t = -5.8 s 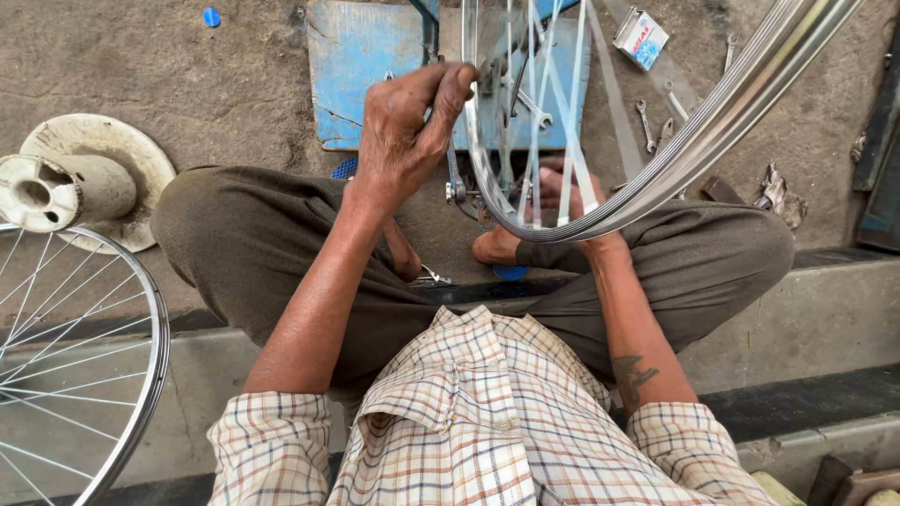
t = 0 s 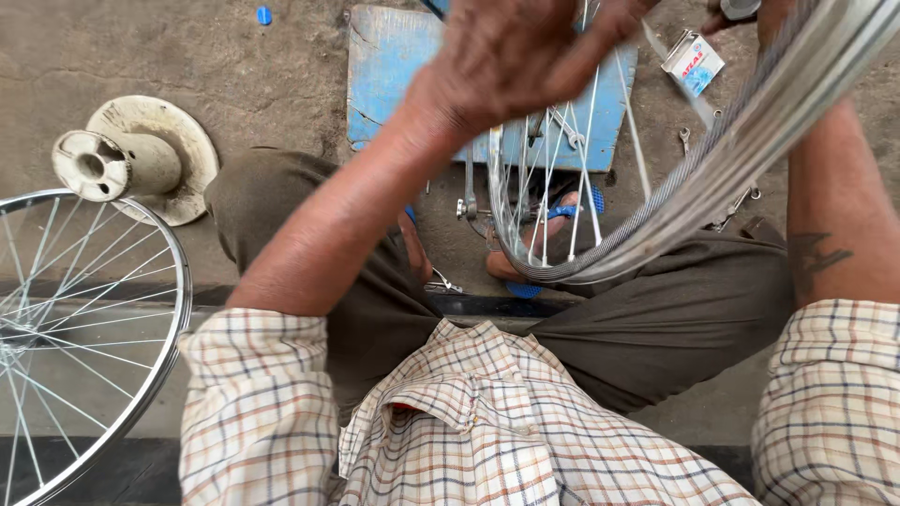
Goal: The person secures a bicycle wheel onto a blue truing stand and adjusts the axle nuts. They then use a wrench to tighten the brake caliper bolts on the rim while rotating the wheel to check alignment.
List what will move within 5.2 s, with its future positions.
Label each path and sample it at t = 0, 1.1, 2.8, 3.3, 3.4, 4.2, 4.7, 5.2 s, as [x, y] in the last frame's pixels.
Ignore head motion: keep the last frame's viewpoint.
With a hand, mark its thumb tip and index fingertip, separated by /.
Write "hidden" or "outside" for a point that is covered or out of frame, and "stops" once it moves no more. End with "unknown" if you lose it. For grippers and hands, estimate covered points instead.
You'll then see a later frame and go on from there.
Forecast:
chrome spoked bicycle wheel: [633, 126] [619, 129] [594, 158] stops
left hand: [596, 23]/outside [691, 169]/[672, 27] [439, 196]/[440, 180] [429, 183]/[470, 182] [430, 182]/[472, 181] [445, 179]/[440, 174] [454, 172]/[448, 172] [457, 129]/[448, 120]

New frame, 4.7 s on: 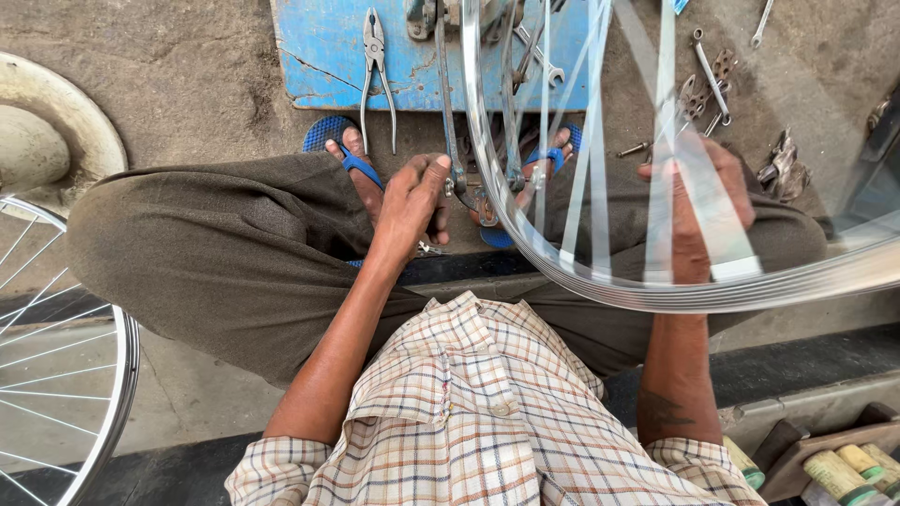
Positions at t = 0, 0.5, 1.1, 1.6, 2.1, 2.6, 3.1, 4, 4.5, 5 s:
left hand: [445, 163]/[431, 154] [453, 116]/[436, 100] [447, 198]/[468, 199] [496, 211]/[497, 213] [505, 212]/[504, 205] [505, 208]/[504, 207] [505, 204]/[504, 204] [494, 204]/[495, 212] [490, 199]/[495, 205] [491, 207]/[502, 204]
right hand: [679, 162]/[687, 141] [813, 31]/[802, 24] [527, 254]/[533, 240] [512, 266]/[537, 235] [504, 261]/[527, 233] [511, 256]/[526, 235] [512, 252]/[525, 229] [505, 247]/[518, 225] [505, 248]/[518, 230] [583, 208]/[593, 193]

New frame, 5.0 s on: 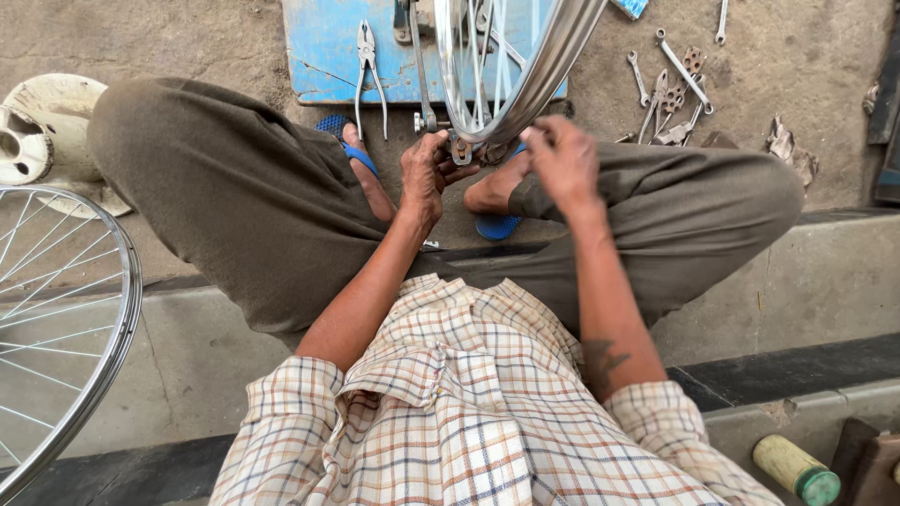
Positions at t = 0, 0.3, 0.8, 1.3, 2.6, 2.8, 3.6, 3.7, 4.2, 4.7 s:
small open-ended wrench: [638, 79] [638, 79] [638, 79] [618, 84] [487, 164] [486, 156] [469, 151] [469, 150] [462, 152] [474, 161]
left hand: [439, 137]/[454, 139] [432, 133]/[449, 140] [422, 131]/[434, 135] [423, 135]/[436, 136] [440, 136]/[450, 138] [441, 134]/[454, 136] [445, 134]/[454, 139] [444, 133]/[453, 139] [442, 131]/[451, 140] [445, 139]/[451, 138]
right hand: [524, 127]/[534, 118] [603, 61]/[604, 58] [659, 107]/[664, 99] [596, 115]/[618, 99] [500, 168]/[494, 163] [495, 158]/[490, 153] [484, 156]/[493, 135] [482, 156]/[491, 138] [478, 160]/[479, 151] [492, 164]/[487, 157]

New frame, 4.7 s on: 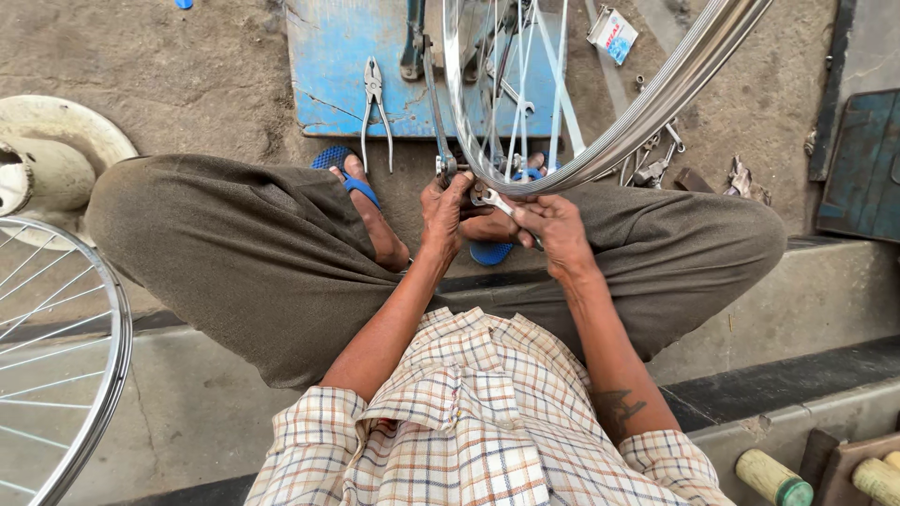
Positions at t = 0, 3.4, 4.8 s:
chrome spoked bicycle wheel: [584, 84] hidden outside

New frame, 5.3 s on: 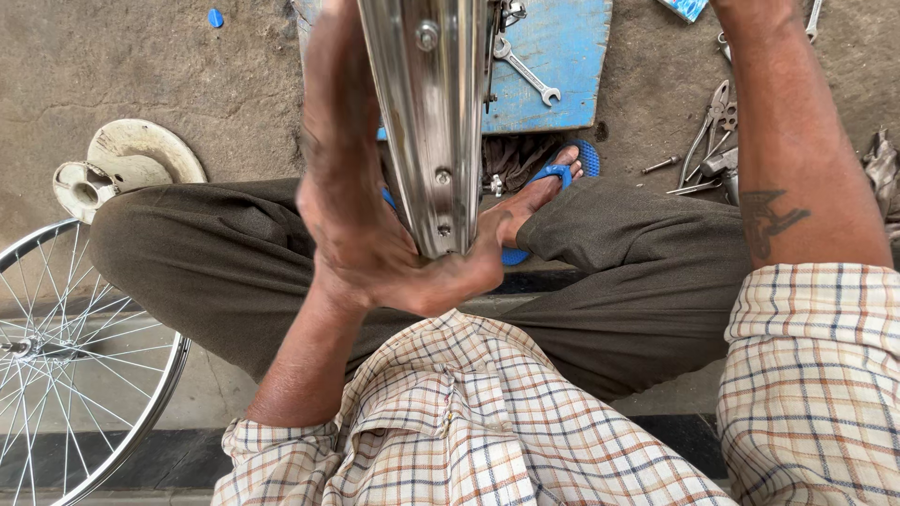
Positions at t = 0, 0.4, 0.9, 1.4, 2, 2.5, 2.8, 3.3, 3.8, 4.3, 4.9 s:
chrome spoked bicycle wheel: [429, 112] [492, 131] [467, 152] [467, 152] [467, 152] [467, 152] [467, 152] [467, 152] [467, 152] [467, 152] [459, 144]
left hand: [502, 219]/[342, 50] [453, 282]/[460, 213] [293, 175]/[292, 159] outside [344, 377]/[335, 375] [393, 178]/[380, 162] [374, 161]/[365, 149] [338, 171]/[358, 158] [398, 214]/[405, 201] [406, 215]/[413, 201] [417, 109]/[434, 91]

